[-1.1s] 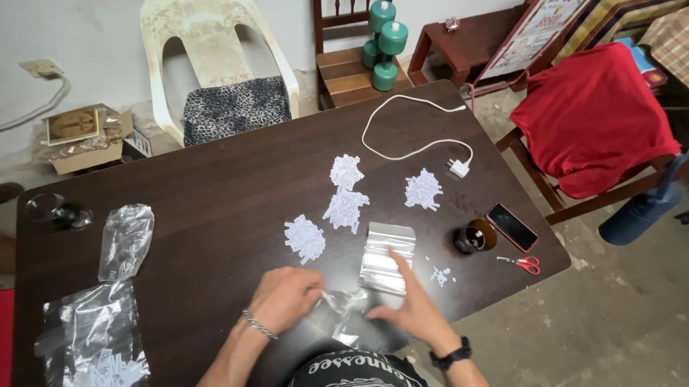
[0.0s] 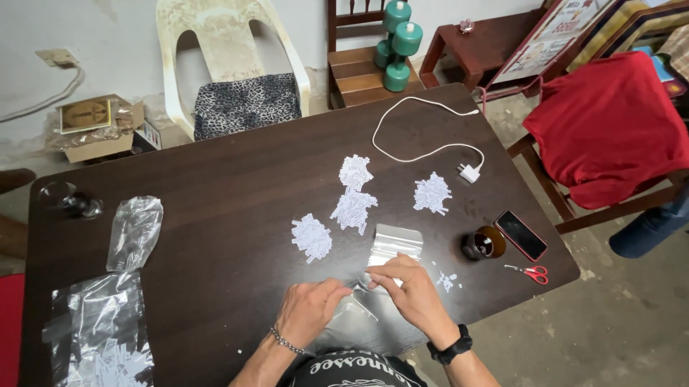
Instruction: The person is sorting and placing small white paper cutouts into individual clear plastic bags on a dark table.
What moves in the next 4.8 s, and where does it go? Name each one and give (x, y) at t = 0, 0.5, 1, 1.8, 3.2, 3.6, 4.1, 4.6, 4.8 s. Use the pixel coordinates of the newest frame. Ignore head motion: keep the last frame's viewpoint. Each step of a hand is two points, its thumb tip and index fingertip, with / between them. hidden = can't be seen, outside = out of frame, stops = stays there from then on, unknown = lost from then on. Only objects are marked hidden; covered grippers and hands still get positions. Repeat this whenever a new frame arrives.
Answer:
clear plastic bag: (353, 312) (359, 310) (396, 297) (368, 311) (316, 304) (260, 304) (208, 304) (197, 300) (200, 296)
pile of white paper cutouts: (311, 238) (311, 238) (311, 238) (263, 271) (278, 293) (250, 291) (215, 242) (233, 241) (243, 242)
left hand: (349, 289)/(334, 300) (349, 314)/(346, 298) (313, 277)/(302, 247) (278, 288)/(284, 282) (271, 302)/(271, 298) (249, 285)/(226, 292) (210, 242)/(196, 237) (207, 256)/(206, 252) (206, 263)/(218, 253)
right hand: (373, 275)/(364, 278) (370, 289)/(365, 289) (452, 296)/(444, 301) (417, 303)/(414, 304) (325, 283)/(332, 284) (281, 288)/(292, 296) (209, 298)/(219, 296) (198, 291)/(207, 289) (200, 291)/(209, 288)

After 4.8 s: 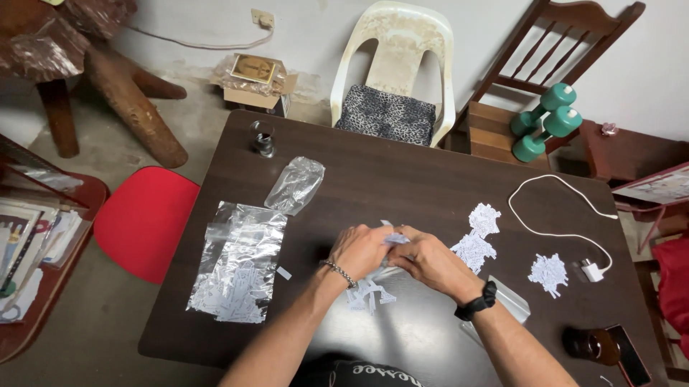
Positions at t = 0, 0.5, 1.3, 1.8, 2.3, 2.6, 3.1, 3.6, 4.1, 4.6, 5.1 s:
clear plastic bag: (382, 269) (380, 268) (386, 264) (397, 261) (423, 247) (497, 256) (561, 368) (497, 366) (500, 343) (477, 313) (486, 326)
pile of white paper cutouts: (394, 238) (370, 294) (370, 294) (370, 294) (370, 294) (370, 294) (370, 294) (370, 294) (371, 306) (379, 317) (371, 313)
left hand: (386, 244)/(393, 239) (379, 251)/(379, 240) (376, 246)/(385, 244) (397, 238)/(403, 238) (371, 267)/(371, 266) (421, 309)/(424, 288) (398, 279)/(391, 243) (392, 225)/(384, 197) (373, 322)/(368, 285) (384, 337)/(377, 296) (399, 326)/(403, 324)
right hand: (385, 265)/(390, 266) (387, 264)/(391, 269) (394, 266)/(398, 269) (409, 256)/(411, 256) (445, 254)/(447, 252) (537, 278)/(536, 280) outside/(598, 383) outside/(560, 372) (538, 364)/(534, 341) (527, 327)/(517, 328) (524, 346)/(522, 346)

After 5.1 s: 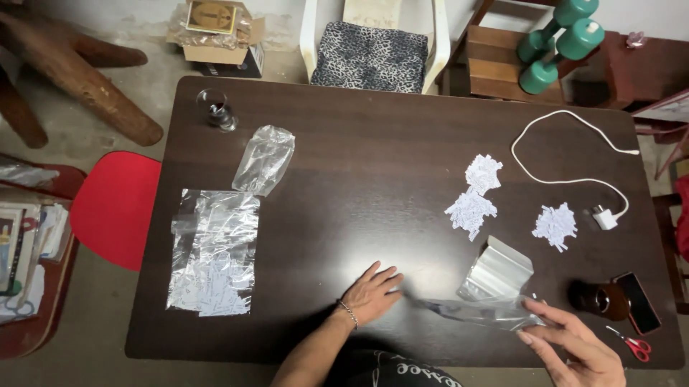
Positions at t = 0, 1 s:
clear plastic bag: (480, 312) (465, 314)
pile of white paper cutouts: (364, 286) (349, 281)
left hand: (394, 297)/(398, 294) (347, 289)/(353, 277)
right hand: (523, 335)/(521, 334) (507, 337)/(504, 337)

